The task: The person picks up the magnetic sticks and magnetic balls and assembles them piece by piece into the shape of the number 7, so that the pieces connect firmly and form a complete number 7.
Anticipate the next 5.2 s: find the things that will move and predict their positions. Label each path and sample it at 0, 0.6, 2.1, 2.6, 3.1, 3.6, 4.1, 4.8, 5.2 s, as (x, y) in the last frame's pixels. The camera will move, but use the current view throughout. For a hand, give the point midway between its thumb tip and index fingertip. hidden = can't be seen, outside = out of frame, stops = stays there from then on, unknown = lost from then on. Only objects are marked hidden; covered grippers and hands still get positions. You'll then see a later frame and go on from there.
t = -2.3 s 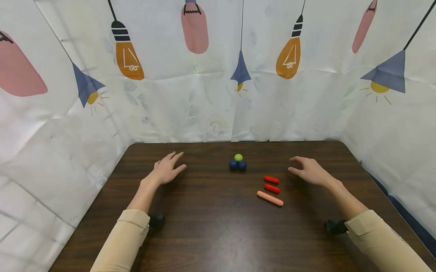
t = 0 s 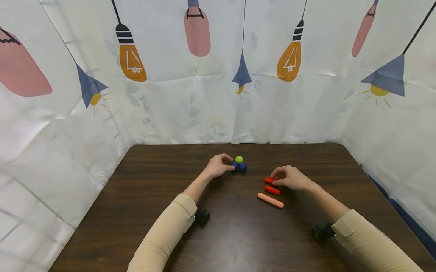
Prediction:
dark blue magnetic ball: (234, 166) (234, 166) (232, 170) (231, 172) (230, 174) (230, 176) stops
short red magnetic stick: (271, 181) (272, 181) (271, 179) (265, 177) (259, 177) (254, 177) (250, 178) (247, 178) (245, 177)
left hand: (227, 165) (229, 165) (226, 170) (226, 172) (225, 176) stops
right hand: (266, 183) (268, 183) (266, 181) (260, 179) (254, 179) (249, 180) (245, 181) (242, 180) (241, 179)

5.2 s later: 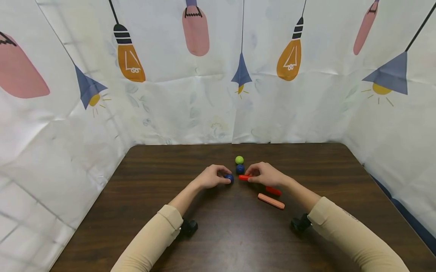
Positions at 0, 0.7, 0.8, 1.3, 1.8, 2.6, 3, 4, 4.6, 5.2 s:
short red magnetic stick: (245, 178) (243, 177) (242, 177) (240, 178) stops
right hand: (241, 180) (238, 179) (238, 179) (235, 180) (236, 179) (237, 178) (239, 172) (234, 169) stops

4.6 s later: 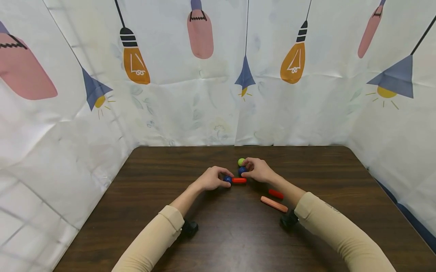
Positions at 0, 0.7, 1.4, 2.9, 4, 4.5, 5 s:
dark blue magnetic ball: (228, 181) (227, 180) (228, 180) (230, 174) stops
dark blue magnetic ball: (243, 172) (243, 172) (248, 171) (254, 173) stops
short red magnetic stick: (239, 181) (239, 181) (239, 179) (241, 175) stops
left hand: (226, 183) (226, 183) (226, 182) (227, 177) (230, 175) stops
right hand: (235, 172) (237, 172) (242, 171) (248, 174) (248, 173) (250, 173) (258, 176)

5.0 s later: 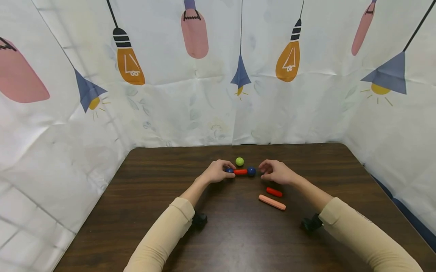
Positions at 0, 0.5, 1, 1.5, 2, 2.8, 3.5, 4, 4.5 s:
short red magnetic stick: (275, 192) (275, 192) (275, 192) (274, 191) (274, 192) (273, 191) (273, 188) (266, 188) (258, 189)
right hand: (255, 175) (261, 182) (264, 187) (267, 190) (268, 192) (267, 194) (265, 189) (259, 190) (251, 191)

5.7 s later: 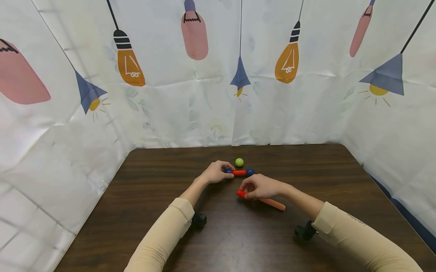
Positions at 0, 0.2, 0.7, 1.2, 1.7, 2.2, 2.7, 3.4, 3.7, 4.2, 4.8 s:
short red magnetic stick: (244, 195) (242, 196) (238, 199) (237, 202) stops
right hand: (237, 198) (235, 198) (232, 203) (230, 205) (228, 205) (236, 200) (248, 198) (257, 199) (259, 202) (261, 205) (258, 201)

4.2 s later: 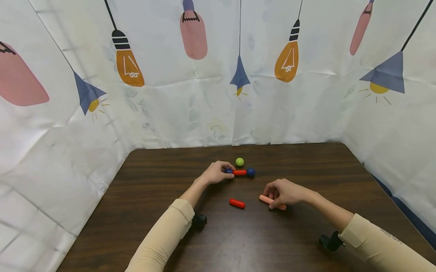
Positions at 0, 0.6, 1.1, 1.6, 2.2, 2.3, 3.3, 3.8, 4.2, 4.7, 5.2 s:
long peach magnetic stick: (272, 202) (269, 200) (262, 198) (258, 194) (254, 192) (254, 192) (250, 188) (249, 187) (248, 186) stops
right hand: (262, 204) (258, 200) (252, 196) (249, 191) (247, 188) (247, 188) (244, 186) (243, 185) (241, 185) stops

